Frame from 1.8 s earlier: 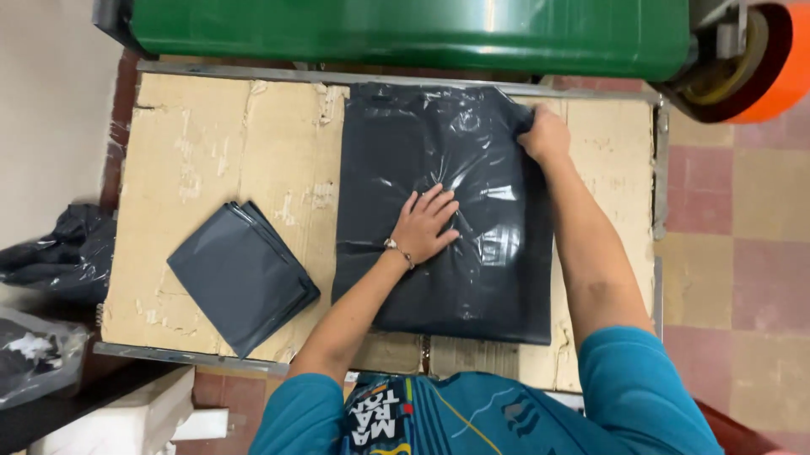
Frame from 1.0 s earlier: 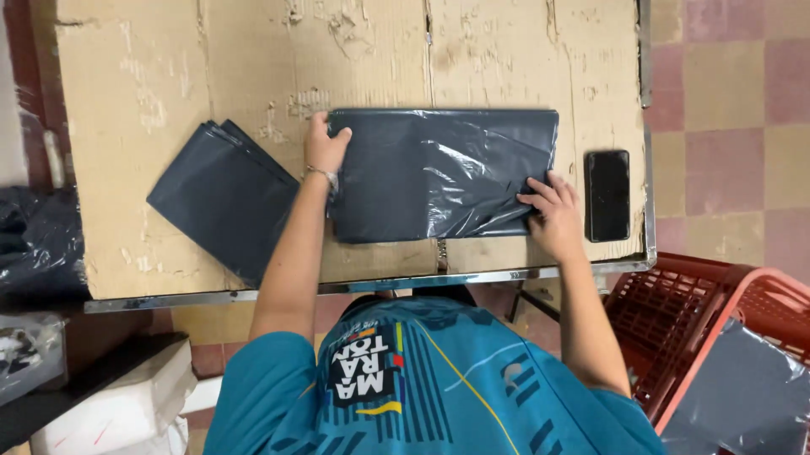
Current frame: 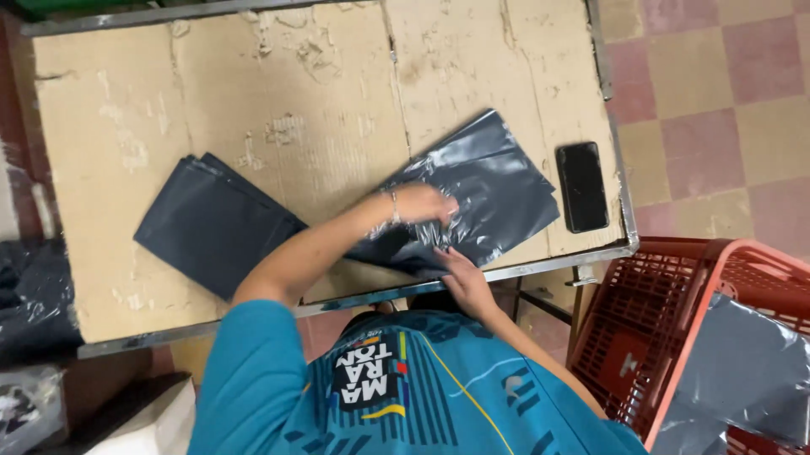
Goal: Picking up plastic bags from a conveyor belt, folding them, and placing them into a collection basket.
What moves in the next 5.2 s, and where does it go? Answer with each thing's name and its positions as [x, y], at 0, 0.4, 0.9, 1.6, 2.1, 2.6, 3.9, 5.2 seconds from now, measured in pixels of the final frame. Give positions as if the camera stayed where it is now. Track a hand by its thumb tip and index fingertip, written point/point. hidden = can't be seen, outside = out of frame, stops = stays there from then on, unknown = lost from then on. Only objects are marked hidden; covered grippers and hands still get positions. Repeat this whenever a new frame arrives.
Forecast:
dark gray plastic bag: [468, 196] [482, 184] [494, 202] [207, 235] [215, 246] [409, 358] [765, 402] hidden
dark gray plastic bag: [215, 225] [215, 225] [215, 225] hidden hidden [375, 331] hidden hidden
left hand: [440, 199]/[447, 209] [431, 162]/[412, 168] [460, 186]/[452, 173] [175, 207]/[151, 200] [203, 202]/[190, 185] [355, 316]/[348, 300] [397, 334]/[400, 325] [215, 217]/[206, 226]
right hand: [442, 272]/[438, 266] [507, 238]/[501, 237] [502, 233]/[503, 228] [258, 255]/[263, 242] [270, 248]/[298, 209] [418, 314]/[435, 289] [746, 431]/[783, 443] [374, 194]/[400, 170]

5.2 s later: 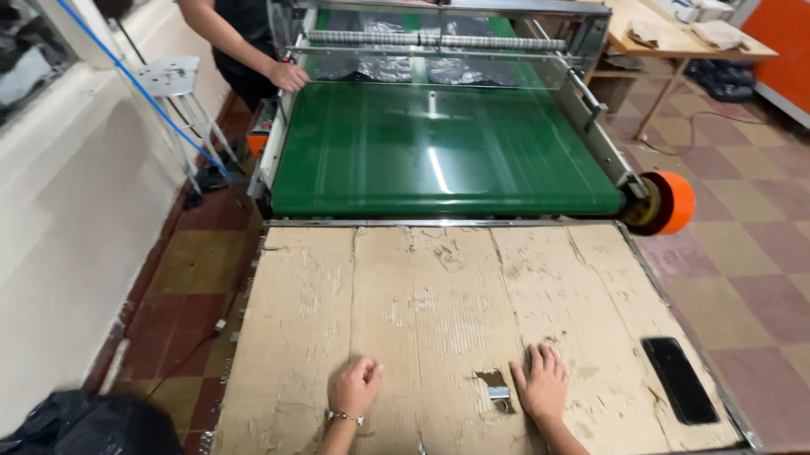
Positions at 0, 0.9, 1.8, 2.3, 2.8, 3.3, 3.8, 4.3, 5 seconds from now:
dark gray plastic bag: [367, 53] [367, 53] [380, 138] [385, 218] [414, 332] [388, 297] [377, 289] [387, 284] [369, 313]
dark gray plastic bag: [466, 57] [466, 57] [510, 140] [527, 243] [530, 264] stops
left hand: [380, 366]/[371, 373] [382, 344]/[376, 354] [341, 229]/[352, 236] [335, 347]/[326, 338] [291, 443]/[270, 433] [313, 403]/[288, 428] [298, 418]/[289, 425] [407, 339]/[392, 308] [271, 299]/[313, 301]
right hand: [512, 363]/[532, 344] [523, 348]/[531, 340] [510, 217]/[497, 224] [470, 375]/[480, 359] [474, 416]/[475, 414] [444, 322]/[448, 321] [459, 348]/[466, 348] [416, 256]/[425, 230] [438, 289]/[444, 281]

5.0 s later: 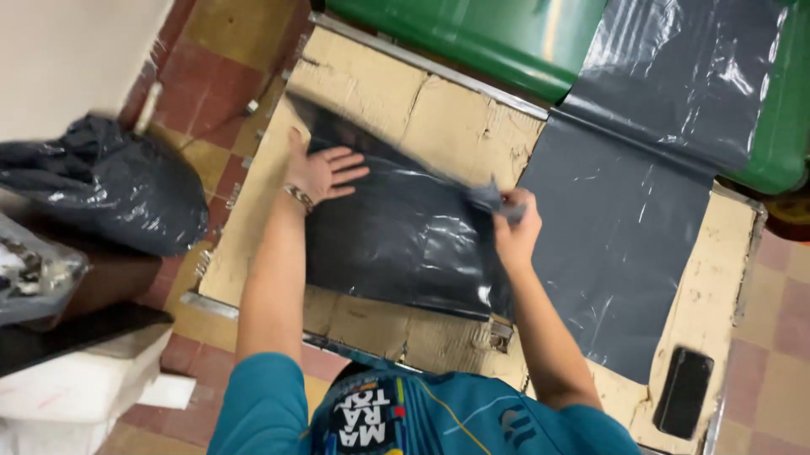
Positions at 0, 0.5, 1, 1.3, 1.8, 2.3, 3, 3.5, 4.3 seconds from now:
dark gray plastic bag: [399, 221] [398, 234] [397, 246] [393, 251] [399, 278] [352, 260] [344, 247] stops
dark gray plastic bag: [639, 183] [639, 183] [639, 183] [639, 183] [639, 183] [596, 260] [593, 252] [642, 275] [578, 256]
left hand: [292, 128]/[342, 147] [328, 184]/[313, 160] [396, 253]/[394, 212] [331, 309]/[329, 271] [347, 250]/[355, 259] [334, 237]/[322, 209] [494, 324]/[515, 291] [521, 338]/[519, 328] [502, 177]/[480, 167]
right hand: [495, 207]/[506, 203] [478, 277]/[483, 274] [400, 245]/[416, 211] [422, 265]/[430, 241] [413, 336]/[405, 331] [589, 333]/[605, 333] [632, 331]/[642, 343] [728, 393]/[739, 392] [739, 262]/[744, 269]

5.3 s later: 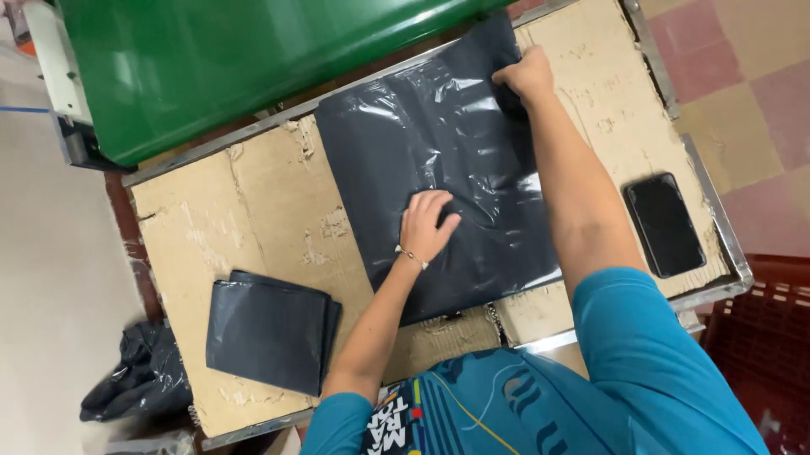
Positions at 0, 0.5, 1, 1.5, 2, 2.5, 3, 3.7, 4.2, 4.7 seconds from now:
dark gray plastic bag: [272, 332] [272, 332] [272, 332] [272, 332] [272, 332] [272, 332] [247, 351] [263, 402] [286, 405] [317, 408]
dark gray plastic bag: [443, 177] [478, 256] [469, 269] [500, 293] [520, 260] [549, 310] [280, 363] [218, 368] [255, 357] [324, 437]
left hand: [457, 216]/[452, 197] [376, 197]/[396, 212] [399, 292]/[379, 282] [487, 308]/[483, 301] [470, 227]/[451, 227] [484, 336]/[464, 317] [210, 334]/[214, 341] [147, 376]/[193, 353] [234, 326]/[219, 316] [299, 396]/[295, 389]
right hand: [494, 80]/[523, 59] [570, 253]/[566, 231] [585, 278]/[570, 259] [474, 344]/[470, 324] [557, 287]/[545, 285] [546, 282]/[552, 277] [325, 342]/[319, 321] [279, 360]/[277, 338] [330, 353]/[337, 346] [352, 437]/[376, 350]

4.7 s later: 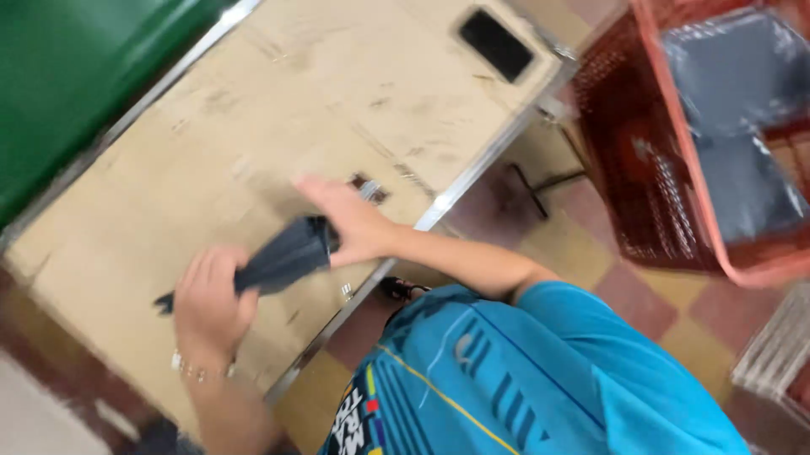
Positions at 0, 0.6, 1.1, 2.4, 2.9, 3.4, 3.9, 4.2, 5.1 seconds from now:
dark gray plastic bag: [272, 265] outside hidden hidden hidden hidden hidden hidden hidden
dark gray plastic bag: [278, 257] [758, 170] [724, 188] hidden hidden hidden hidden hidden hidden
left hand: [255, 276]/[244, 262] [701, 155]/[706, 130] [686, 156]/[686, 144] [452, 285]/[442, 278] [347, 332]/[339, 328] [324, 309]/[319, 304] [211, 208]/[212, 207] [154, 171]/[156, 177] [83, 198]/[109, 211]
right hand: [317, 274]/[297, 186] outside [791, 206]/[809, 198] [488, 200]/[477, 171] [391, 201]/[386, 165] [397, 199]/[394, 167] [311, 103]/[313, 95] [282, 50]/[282, 51] [278, 30]/[283, 38]

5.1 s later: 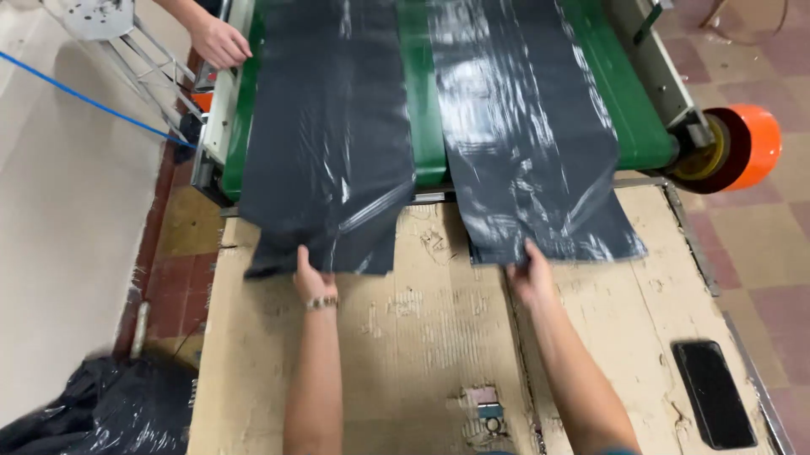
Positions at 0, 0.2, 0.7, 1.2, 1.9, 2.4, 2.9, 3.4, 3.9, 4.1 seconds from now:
dark gray plastic bag: [329, 139] [318, 199] outside [326, 340] [334, 323] [342, 308] [339, 381] [346, 395] [348, 432] [367, 451]
dark gray plastic bag: [532, 126] [576, 274] stops
left hand: [304, 245]/[306, 256] [288, 331]/[294, 325] outside [256, 413]/[232, 421] [379, 352]/[359, 317] [309, 297]/[336, 295] [256, 340]/[253, 338] [348, 372]/[335, 337] outside outside
right hand: [524, 241]/[520, 244] [464, 355]/[465, 345] outside [428, 330]/[436, 324] [422, 279]/[433, 260] [393, 233]/[395, 221] [432, 387]/[428, 384] [337, 373]/[341, 334] outside/[330, 450] outside

